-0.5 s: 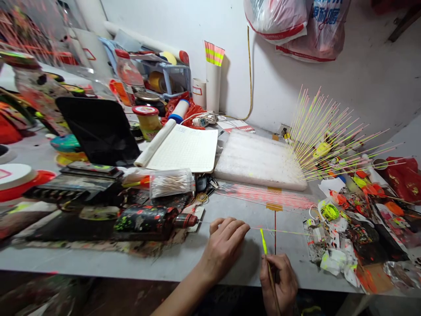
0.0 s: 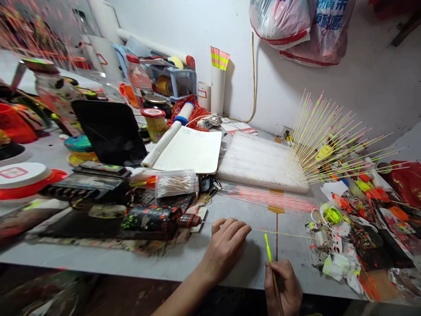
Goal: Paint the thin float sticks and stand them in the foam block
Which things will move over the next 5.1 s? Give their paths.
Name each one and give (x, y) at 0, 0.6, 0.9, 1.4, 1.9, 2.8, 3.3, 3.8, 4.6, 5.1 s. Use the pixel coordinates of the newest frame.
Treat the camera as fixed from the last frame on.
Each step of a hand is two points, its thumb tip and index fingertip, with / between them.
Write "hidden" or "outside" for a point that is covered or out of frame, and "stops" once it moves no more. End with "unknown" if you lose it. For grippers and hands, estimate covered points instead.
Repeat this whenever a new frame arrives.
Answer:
paintbrush with neon yellow tip: (273, 272) (257, 271) (259, 269) (255, 273) (244, 267) (238, 274) (228, 269) (234, 267) (247, 284) (288, 270)
thin pink and yellow float stick: (259, 231) (247, 230) (247, 229) (247, 230) (246, 229) (242, 229) (238, 229) (240, 229) (323, 217) (232, 98)
left hand: (242, 231)/(251, 232) (227, 230)/(235, 228) (226, 229)/(235, 228) (224, 230)/(235, 228) (223, 230)/(234, 229) (213, 229)/(225, 227) (209, 228)/(221, 227) (208, 229)/(220, 228) (223, 218)/(227, 221) (279, 185)/(276, 187)
right hand: (269, 270)/(267, 269) (254, 264)/(251, 262) (256, 264)/(253, 263) (253, 270)/(250, 269) (242, 264)/(238, 261) (237, 272)/(231, 270) (228, 264)/(223, 261) (231, 264)/(227, 261) (252, 279)/(247, 294) (286, 266)/(286, 272)

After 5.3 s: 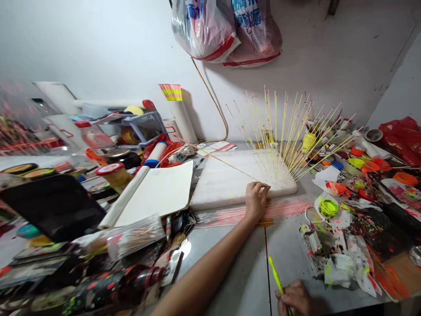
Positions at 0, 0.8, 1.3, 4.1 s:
paintbrush with neon yellow tip: (282, 302) (289, 307) (319, 307) (395, 270)
left hand: (266, 187)/(267, 190) (267, 202)/(265, 195) (246, 216)/(243, 213) (216, 270)/(230, 266)

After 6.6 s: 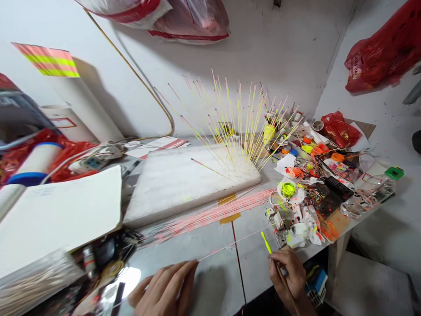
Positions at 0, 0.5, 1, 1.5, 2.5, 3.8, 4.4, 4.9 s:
paintbrush with neon yellow tip: (278, 268) (278, 266) (279, 266) (266, 275) (254, 284) (240, 290) (237, 292) (236, 294)
thin pink and yellow float stick: (214, 254) (212, 256) (213, 255) (209, 258) (207, 259) (204, 261) stops
left hand: (191, 268)/(196, 262) (189, 270)/(197, 264) (188, 270)/(196, 264) (188, 272)/(194, 265) (186, 273)/(194, 268) (181, 276)/(193, 271) stops
right hand: (274, 260)/(270, 261) (274, 257)/(269, 258) (275, 258)/(271, 259) (263, 266)/(258, 267) (253, 275)/(248, 280) (239, 286)/(232, 288) (234, 286)/(230, 287) (235, 288)/(230, 291)

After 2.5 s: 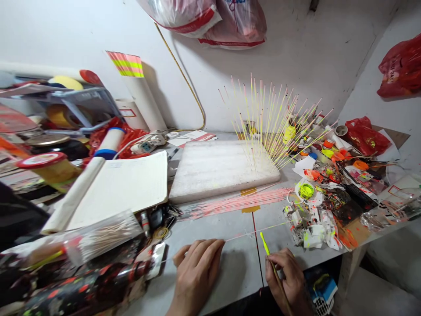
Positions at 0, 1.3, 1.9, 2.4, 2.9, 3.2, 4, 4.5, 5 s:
paintbrush with neon yellow tip: (274, 268) (260, 271) (259, 271) (258, 272) (261, 270) (262, 270) (245, 278) (250, 276) (231, 289)
thin pink and yellow float stick: (234, 238) (232, 239) (232, 240) (232, 240) (232, 241) (231, 240) (230, 242) (231, 242) (216, 248)
left hand: (217, 245)/(223, 243) (214, 247)/(222, 245) (215, 248)/(223, 245) (215, 248)/(224, 245) (216, 249)/(224, 245) (215, 248)/(223, 245) (214, 250)/(223, 247) (211, 251)/(222, 247) (193, 258)/(203, 253)
right hand: (272, 260)/(268, 263) (259, 267)/(253, 267) (256, 265)/(253, 266) (256, 267)/(253, 268) (258, 265)/(255, 265) (261, 266)/(257, 268) (243, 271)/(238, 274) (249, 273)/(244, 273) (228, 282)/(222, 284)

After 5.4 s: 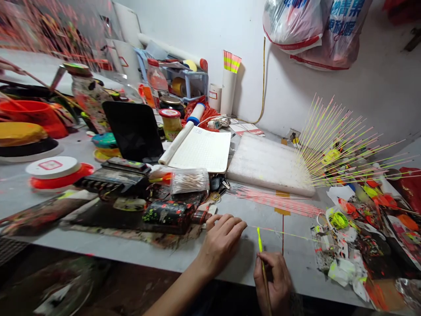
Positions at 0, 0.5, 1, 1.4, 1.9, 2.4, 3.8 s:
paintbrush with neon yellow tip: (264, 267) (266, 266) (262, 271) (250, 267) (252, 266) (255, 266) (241, 262)
thin pink and yellow float stick: (259, 228) (259, 228) (258, 228) (256, 229) (256, 229) (257, 229) (249, 228)
left hand: (240, 226)/(247, 227) (239, 227)/(247, 227) (236, 226)/(243, 228) (231, 227)/(240, 227) (233, 227)/(241, 227) (232, 227)/(241, 227) (220, 226)/(231, 226)
right hand: (262, 260)/(258, 259) (263, 262)/(261, 258) (260, 268)/(255, 267) (248, 263)/(244, 259) (250, 262)/(246, 258) (252, 265)/(249, 261) (240, 261)/(236, 257)

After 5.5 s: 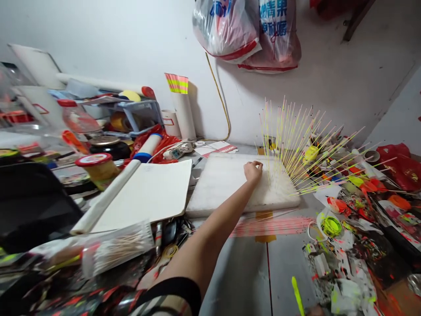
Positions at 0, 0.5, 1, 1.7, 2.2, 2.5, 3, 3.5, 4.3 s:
paintbrush with neon yellow tip: hidden hidden hidden outside outside outside outside outside (380, 262)
white foam block: (242, 183) (242, 183) (246, 183) (252, 190) (249, 187) (246, 182) (258, 180) (257, 182) (256, 186)
left hand: (263, 164)/(258, 162) (264, 168)/(260, 166) (249, 175)/(243, 168) (236, 186)/(227, 184) (222, 169)/(213, 174) (213, 167)/(206, 167) (228, 170)/(222, 169) unknown

